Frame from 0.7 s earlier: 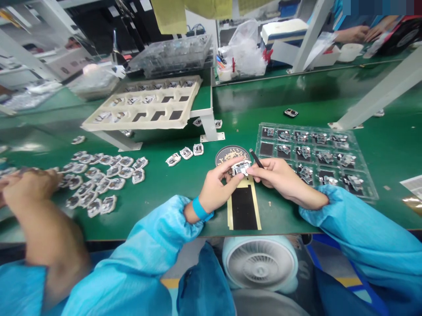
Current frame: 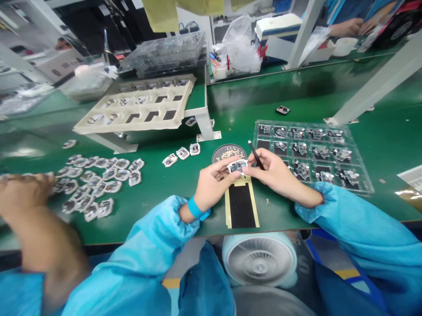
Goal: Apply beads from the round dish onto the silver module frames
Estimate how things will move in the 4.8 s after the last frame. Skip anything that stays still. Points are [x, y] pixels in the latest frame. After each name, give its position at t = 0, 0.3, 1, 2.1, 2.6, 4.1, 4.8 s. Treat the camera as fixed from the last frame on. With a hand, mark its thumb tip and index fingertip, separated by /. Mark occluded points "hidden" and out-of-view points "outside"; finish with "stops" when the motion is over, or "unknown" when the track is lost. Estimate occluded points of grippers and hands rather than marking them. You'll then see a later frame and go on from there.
black tweezers: [256, 156] [254, 156] [251, 162] [251, 171] [248, 172] [245, 153] [260, 156]
silver module frame: [237, 167] [240, 168] [238, 170] [234, 173] [229, 175] [183, 145] hidden
left hand: [240, 173]/[239, 157] [237, 169]/[241, 158] [242, 173]/[240, 166] [236, 176]/[241, 169] [235, 176]/[239, 171] [187, 143]/[189, 142] unknown
right hand: [242, 171]/[249, 163] [243, 170]/[247, 160] [241, 171]/[244, 171] [245, 176]/[240, 169] [243, 176]/[240, 171] [242, 157]/[242, 154] [254, 160]/[248, 156]

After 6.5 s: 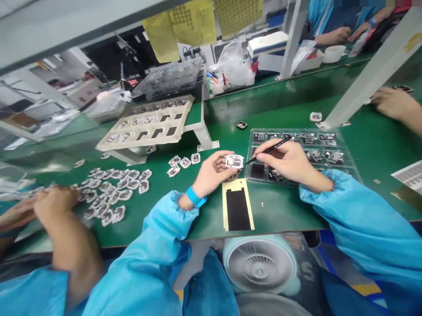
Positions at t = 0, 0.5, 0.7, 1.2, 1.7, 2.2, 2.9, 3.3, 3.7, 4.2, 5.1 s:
black tweezers: [267, 150] [268, 155] [267, 155] [266, 154] [264, 154] [259, 159] [257, 162] [255, 167] [254, 166] [255, 174] [254, 175]
silver module frame: [234, 162] [236, 172] [237, 173] [236, 173] [235, 173] [233, 176] [228, 173] [234, 190] stops
left hand: [239, 171]/[234, 155] [239, 181]/[238, 163] [238, 182]/[238, 164] [238, 183]/[239, 164] [236, 182]/[238, 163] [236, 180]/[240, 165] [234, 176]/[234, 164] [240, 187]/[238, 183] [237, 189]/[237, 185] [236, 186]/[237, 181] [237, 185]/[236, 179]
right hand: [256, 158]/[255, 154] [257, 166]/[255, 159] [256, 164]/[255, 159] [256, 163]/[256, 157] [256, 163]/[256, 158] [252, 165]/[255, 164] [249, 171]/[252, 167] [247, 177]/[247, 173] [247, 174]/[247, 170] [247, 182]/[244, 179] [246, 183]/[243, 179]

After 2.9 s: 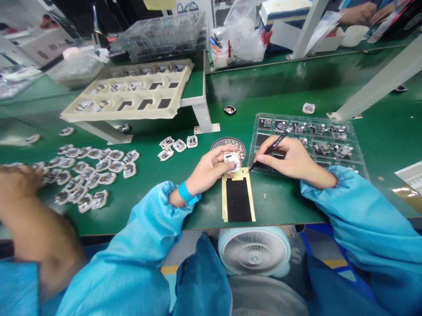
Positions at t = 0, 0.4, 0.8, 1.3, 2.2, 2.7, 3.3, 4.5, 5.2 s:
black tweezers: [268, 151] [262, 156] [261, 155] [264, 164] [263, 165] [270, 140] [278, 111] [249, 142] [248, 150]
silver module frame: [232, 162] [239, 178] [239, 178] [236, 177] [237, 176] [236, 165] [225, 168] [227, 154] [231, 156]
small black circuit board: hidden hidden hidden hidden hidden hidden [263, 124] [235, 154] [232, 155]
left hand: [239, 165]/[239, 151] [244, 178]/[241, 173] [240, 179]/[239, 174] [239, 176]/[239, 170] [240, 175]/[238, 169] [242, 173]/[239, 159] [237, 158]/[234, 161] [234, 160]/[232, 142] [237, 160]/[234, 147]
right hand: [257, 161]/[260, 156] [253, 167]/[252, 162] [253, 163]/[252, 159] [253, 173]/[251, 169] [253, 174]/[250, 169] [289, 116]/[288, 116] [264, 123]/[263, 119] [237, 152]/[243, 159] [235, 161]/[238, 157]

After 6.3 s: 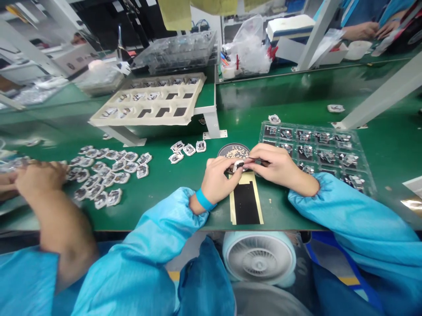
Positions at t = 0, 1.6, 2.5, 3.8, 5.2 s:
black tweezers: [256, 162] [267, 151] [270, 153] [270, 162] [297, 139]
silver module frame: [238, 166] hidden [176, 129] stops
silver module frame: hidden hidden [232, 173] [234, 170] [235, 164]
left hand: [242, 168]/[244, 162] [204, 128]/[197, 125] [240, 187]/[236, 166] [237, 171]/[237, 162] [237, 163]/[233, 156]
right hand: [248, 167]/[245, 163] [255, 161]/[254, 158] [258, 162]/[259, 158] [253, 170]/[254, 164] [285, 147]/[286, 154]

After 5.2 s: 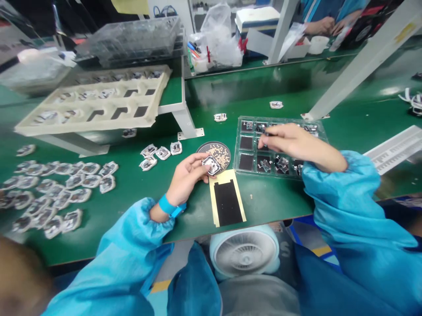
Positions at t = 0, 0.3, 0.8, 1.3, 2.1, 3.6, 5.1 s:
black tweezers: [269, 134] [265, 139] [258, 148] [238, 158] [238, 154] [240, 160] [255, 140]
silver module frame: [212, 165] [209, 168] [215, 170] [211, 171] [217, 168] [221, 168] hidden
small black circuit board: hidden [273, 159] [245, 162] [220, 165] [223, 163] [221, 166] hidden
left hand: [212, 164]/[210, 157] [221, 168]/[215, 157] [223, 156]/[218, 159] [211, 155]/[220, 156] [225, 170]/[224, 153] [223, 170]/[227, 160] unknown
right hand: [259, 143]/[261, 149] [267, 168]/[272, 162] [249, 162]/[248, 155] [226, 168]/[232, 170] [227, 163]/[236, 168] [232, 167]/[229, 163] [250, 135]/[243, 148]

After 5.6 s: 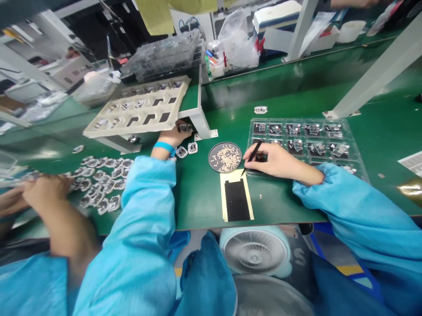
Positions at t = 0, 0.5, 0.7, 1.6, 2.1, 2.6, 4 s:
black tweezers: [252, 156] [251, 159] [251, 159] [262, 151] [275, 157] [260, 161] [301, 111]
silver module frame: [184, 128] [230, 166] [226, 171] [229, 166] [228, 169] [229, 169] [229, 163]
left hand: [193, 139]/[188, 130] [235, 166]/[237, 160] [232, 168]/[233, 162] [231, 168]/[230, 159] [233, 167]/[226, 160] [234, 166]/[228, 161] [233, 166]/[230, 154]
right hand: [246, 165]/[244, 159] [245, 169]/[245, 163] [245, 168]/[245, 162] [252, 163]/[255, 156] [253, 165]/[260, 160] [247, 169]/[246, 165] [287, 117]/[278, 119]

